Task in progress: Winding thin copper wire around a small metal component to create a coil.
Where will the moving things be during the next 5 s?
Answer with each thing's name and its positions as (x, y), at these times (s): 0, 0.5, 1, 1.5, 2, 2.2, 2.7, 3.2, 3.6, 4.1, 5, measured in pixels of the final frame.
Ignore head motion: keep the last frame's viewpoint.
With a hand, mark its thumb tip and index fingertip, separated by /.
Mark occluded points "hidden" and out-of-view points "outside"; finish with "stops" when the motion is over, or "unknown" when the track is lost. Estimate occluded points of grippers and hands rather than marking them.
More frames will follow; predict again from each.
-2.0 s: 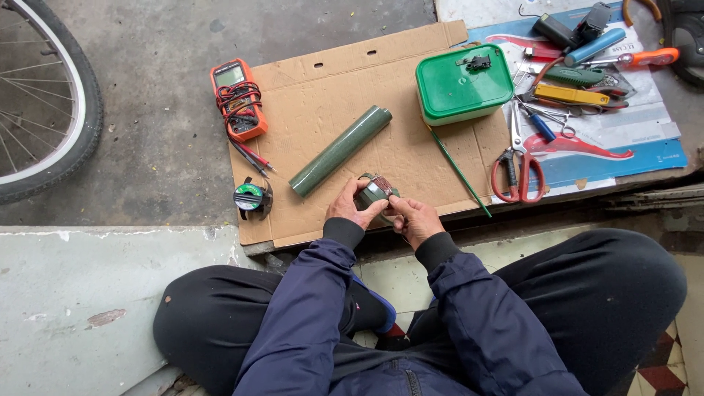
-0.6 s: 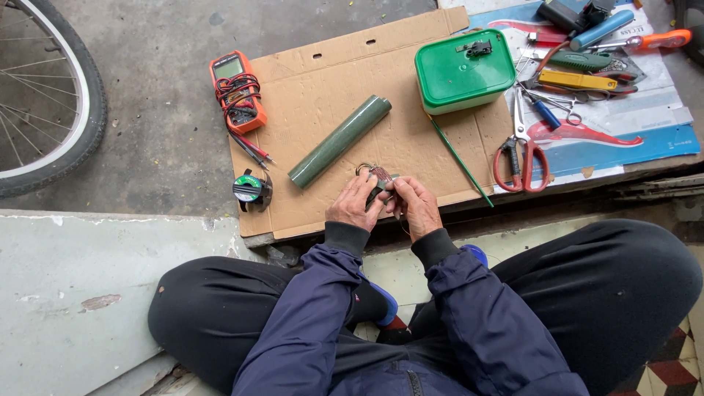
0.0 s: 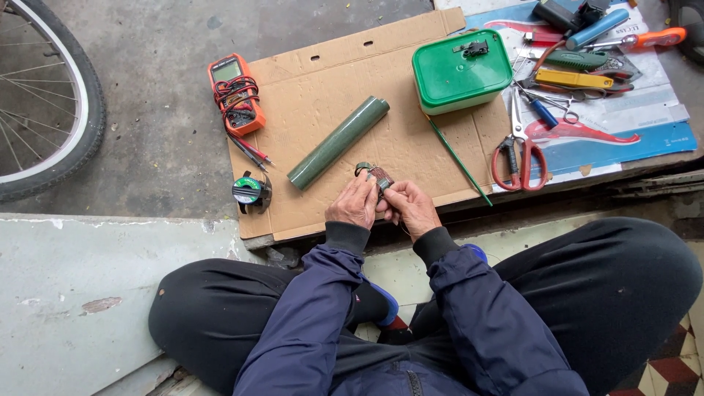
left hand: (375, 186)/(374, 178) (375, 186)/(375, 178) (370, 191)/(376, 181) (374, 192)/(376, 183) (372, 192)/(374, 185) (372, 192)/(373, 185) (375, 199)/(374, 184) stops

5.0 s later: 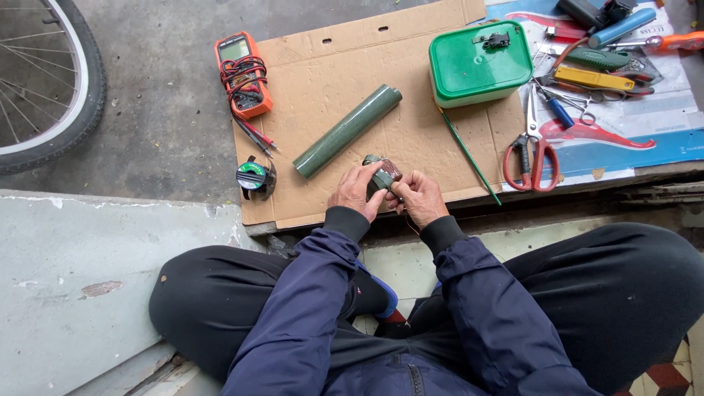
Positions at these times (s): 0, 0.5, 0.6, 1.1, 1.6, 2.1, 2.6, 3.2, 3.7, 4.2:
left hand: (384, 194)/(383, 163) (392, 184)/(373, 166) (392, 184)/(373, 166) (390, 186)/(372, 169) (391, 184)/(370, 163) (391, 180)/(372, 160) (391, 180)/(373, 165) (387, 194)/(374, 180) (385, 196)/(373, 176) (387, 200)/(376, 177)

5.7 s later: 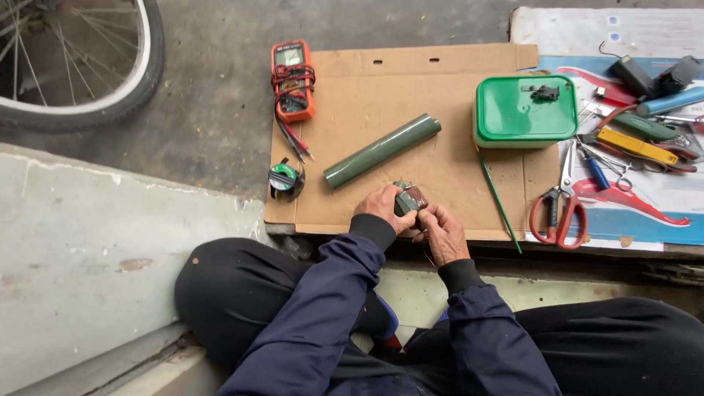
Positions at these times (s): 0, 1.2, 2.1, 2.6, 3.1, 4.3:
toroidal core with copper winding: (409, 199) (416, 201) (413, 203) (409, 211) (413, 213) (413, 204)
curled green insulating tape strip: hidden (406, 140) (460, 219) (452, 218) (444, 218) (438, 204)
left hand: (416, 214)/(399, 193) (425, 215)/(407, 193) (420, 216)/(406, 194) (422, 228)/(408, 204) (425, 229)/(412, 205) (423, 221)/(407, 201)
right hand: (420, 212)/(419, 218) (401, 102)/(412, 114) (467, 211)/(472, 239) (416, 209)/(428, 212) (429, 187)/(433, 199) (425, 167)/(420, 176)

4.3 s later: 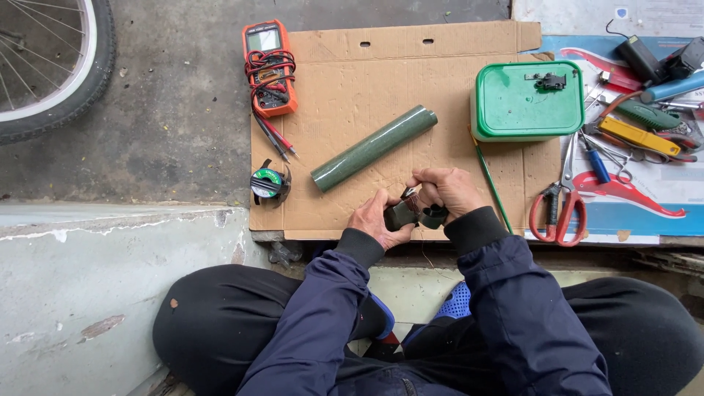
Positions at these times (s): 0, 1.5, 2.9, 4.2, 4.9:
curled green insulating tape strip: (431, 215) (426, 269) (428, 284) (428, 270) (431, 268)
right hand: (417, 173)/(412, 184) (418, 222)/(413, 234) (419, 229)/(416, 245) (408, 222)/(412, 242) (409, 220)/(413, 240)

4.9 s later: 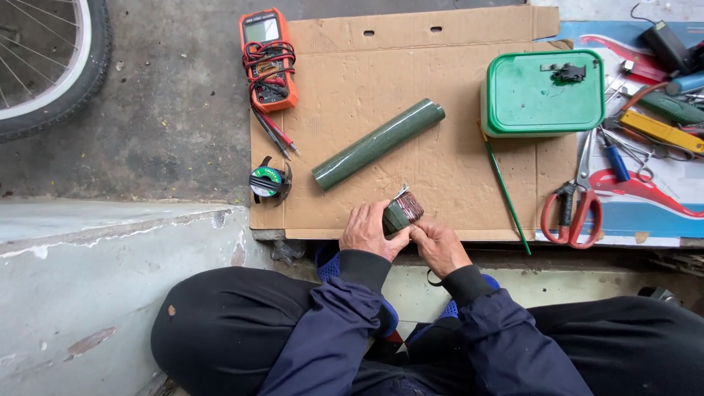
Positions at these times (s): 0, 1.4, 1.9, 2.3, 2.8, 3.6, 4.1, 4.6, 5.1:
curled green insulating tape strip: (433, 276) (412, 242) (411, 246) (413, 250) (413, 249) (408, 250) (423, 282) (427, 298) (429, 298)
left hand: (407, 232)/(388, 203) (411, 223)/(397, 198) (412, 226)/(400, 198) (413, 225)/(400, 199) (413, 224)/(401, 200) (415, 218)/(393, 190) (410, 228)/(391, 196) stops
right hand: (411, 225)/(414, 246) (419, 229)/(419, 250) (422, 232)/(421, 253) (426, 233)/(425, 254) (427, 232)/(426, 250) (415, 220)/(415, 240) (409, 221)/(411, 241) (406, 221)/(407, 240) (410, 226)/(407, 240)

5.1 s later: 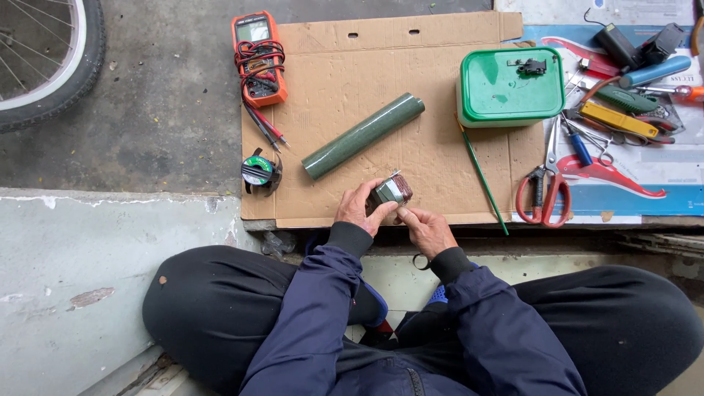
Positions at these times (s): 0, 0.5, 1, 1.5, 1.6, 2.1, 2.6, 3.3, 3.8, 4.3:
curled green insulating tape strip: (420, 260) (432, 231) (374, 144) (370, 174) (382, 175) (382, 175) (351, 159) (351, 149) (357, 141) (349, 159)
right hand: (400, 211)/(398, 224) (418, 188)/(422, 209) (385, 125)/(394, 136) (397, 173)/(399, 176) (386, 209)/(395, 229) (414, 203)/(412, 187) (397, 172)/(380, 146) (403, 168)/(383, 163) (399, 173)/(403, 169) (385, 177)/(394, 177)

